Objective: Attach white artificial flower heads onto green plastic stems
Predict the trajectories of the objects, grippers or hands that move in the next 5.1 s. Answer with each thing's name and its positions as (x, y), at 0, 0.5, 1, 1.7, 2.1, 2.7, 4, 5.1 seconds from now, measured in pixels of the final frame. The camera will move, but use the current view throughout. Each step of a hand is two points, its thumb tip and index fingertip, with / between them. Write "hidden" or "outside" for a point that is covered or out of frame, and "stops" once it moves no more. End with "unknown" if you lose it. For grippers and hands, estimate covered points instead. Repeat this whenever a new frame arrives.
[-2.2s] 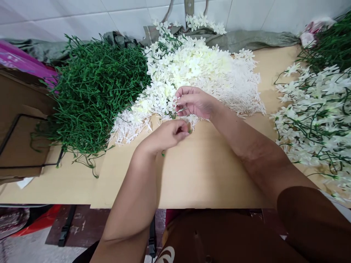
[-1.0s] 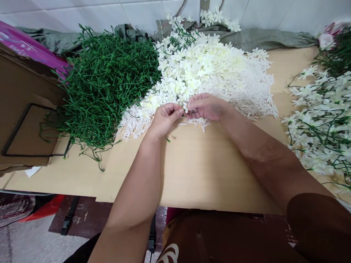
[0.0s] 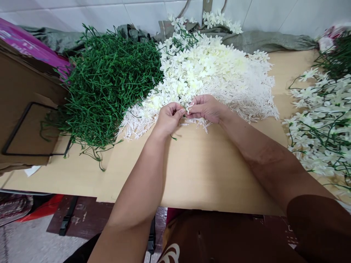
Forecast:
green plastic stem: (176, 126) (177, 126) (178, 125) (177, 125) (177, 126) (178, 128) (206, 95) (202, 148)
white artificial flower head: (188, 109) (187, 112) (189, 111) (189, 107) (189, 108) (189, 111) (234, 85) (202, 176)
left hand: (190, 109)/(181, 113) (192, 110)/(183, 115) (191, 110)/(183, 114) (192, 106)/(185, 115) (191, 107)/(185, 115) (193, 108)/(185, 117) (189, 116)/(187, 109) (189, 118)/(189, 117)
right hand: (185, 113)/(192, 108) (185, 115)/(192, 110) (186, 115)/(192, 109) (185, 110)/(192, 106) (185, 111)/(191, 108) (186, 116)/(193, 111) (222, 91)/(230, 90) (210, 106)/(208, 104)

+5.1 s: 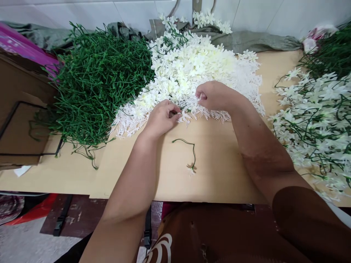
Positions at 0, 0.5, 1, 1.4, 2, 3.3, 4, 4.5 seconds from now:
white artificial flower head: hidden (171, 102) (174, 98) (174, 99) (161, 96) (168, 96) (170, 96) (171, 97)
small white plastic stamen: (201, 96) (187, 84) (182, 90) (181, 95) (180, 95) (175, 98) stops
left hand: (180, 116)/(181, 115) (171, 105)/(172, 101) (173, 102)/(175, 95) (171, 99)/(174, 98) (163, 95)/(161, 93) (170, 100)/(169, 89) (173, 99)/(173, 90) (176, 98)/(173, 91)
right hand: (200, 104)/(198, 102) (186, 93)/(186, 89) (176, 97)/(182, 94) (181, 99)/(182, 99) (181, 100)/(179, 98) (177, 97)/(177, 99) (178, 100)/(176, 102) (176, 101)/(176, 102)

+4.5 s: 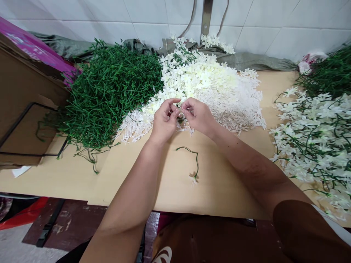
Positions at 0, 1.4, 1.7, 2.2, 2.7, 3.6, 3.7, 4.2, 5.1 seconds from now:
green plastic stem: (196, 153) (191, 130) (187, 129) (181, 135) (176, 128) (174, 128) stops
white artificial flower head: (195, 180) (179, 139) (185, 142) (193, 141) (173, 148) (170, 145) (169, 146) stops
white artificial flower head: (179, 107) (188, 112) (184, 113) (187, 107) (185, 109) (181, 110) (180, 110) (183, 114) (183, 116)
left hand: (183, 109)/(181, 102) (190, 116)/(187, 116) (187, 107)/(181, 109) (189, 110)/(183, 109) (188, 110)/(183, 114) (181, 113)/(179, 121) (181, 110)/(178, 120) (186, 112)/(180, 120) (188, 113)/(181, 122)
right hand: (183, 111)/(183, 111) (187, 110)/(190, 106) (181, 114)/(186, 110) (183, 107)/(188, 104) (184, 109)/(188, 105) (184, 112)/(186, 111) (180, 113)/(185, 110) (176, 119)/(186, 113) (180, 120)/(187, 114)

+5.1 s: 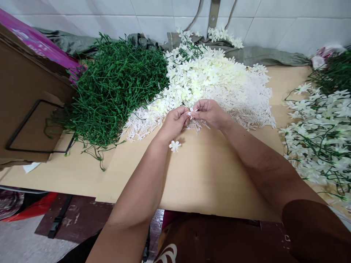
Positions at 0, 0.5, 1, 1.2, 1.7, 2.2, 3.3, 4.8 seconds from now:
white artificial flower head: (190, 113) (192, 111) (193, 115) (191, 117) (259, 72) hidden hidden hidden
left hand: (195, 111)/(188, 120) (197, 108)/(189, 120) (199, 113)/(188, 122) (199, 113)/(188, 124) (189, 103)/(191, 116) (198, 111)/(197, 120) (184, 100)/(192, 100) (192, 143)/(197, 136)
right hand: (187, 118)/(194, 111) (191, 113)/(195, 110) (193, 119)/(195, 114) (192, 125)/(195, 116) (258, 73)/(264, 74) (282, 48)/(275, 52) (202, 99)/(197, 102) (197, 105)/(200, 104)

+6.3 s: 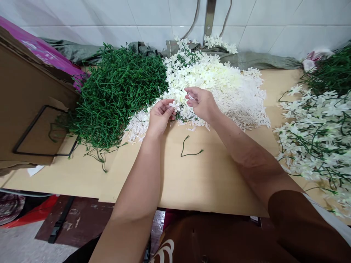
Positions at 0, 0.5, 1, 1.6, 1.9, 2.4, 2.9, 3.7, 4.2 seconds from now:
white artificial flower head: (174, 106) (174, 109) (164, 114) (169, 116) (169, 117) (174, 107) (178, 106) (178, 106) (179, 122)
small white plastic stamen: (190, 96) (189, 95) (181, 102) (173, 114) (180, 117) (178, 107) (181, 105) hidden hidden
left hand: (178, 106)/(174, 101) (175, 101)/(175, 103) (167, 103)/(171, 101) (157, 98)/(174, 100) (151, 95)/(172, 99) (172, 98)/(171, 104) (182, 108)/(179, 111) (179, 105)/(175, 108) (173, 107)/(173, 110)
right hand: (190, 101)/(180, 92) (188, 101)/(181, 94) (176, 103)/(178, 104) (172, 115)/(171, 117) (173, 116)/(172, 120) (177, 107)/(180, 110) (180, 106)/(183, 108) (172, 107)/(178, 105) (178, 123)/(182, 120)

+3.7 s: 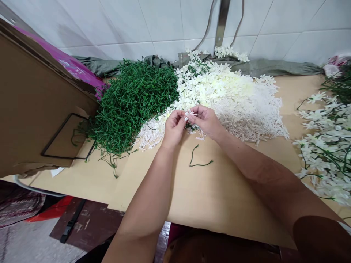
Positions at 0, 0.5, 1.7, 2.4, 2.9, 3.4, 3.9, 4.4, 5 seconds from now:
green plastic stem: (195, 164) (195, 164) (188, 145) (190, 131) (188, 129) (189, 128) (190, 129) (187, 133) (185, 133)
white artificial flower head: (189, 115) (190, 132) hidden (197, 116) (193, 116) (198, 110) (199, 113) (195, 119) (193, 122)
left hand: (190, 114)/(186, 117) (184, 116)/(183, 119) (189, 121)/(189, 124) (194, 120)/(194, 123) (198, 118)/(194, 126) (197, 113)/(194, 122) (200, 115)/(196, 122) (198, 116)/(192, 124) (198, 119)/(190, 127)
right hand: (183, 116)/(189, 114) (188, 132)/(192, 129) (199, 131)/(191, 132) (200, 113)/(199, 113) (192, 113)/(196, 110) (194, 112)/(201, 111) (194, 115)/(201, 112) (189, 122)/(198, 116) (190, 127)/(196, 121)

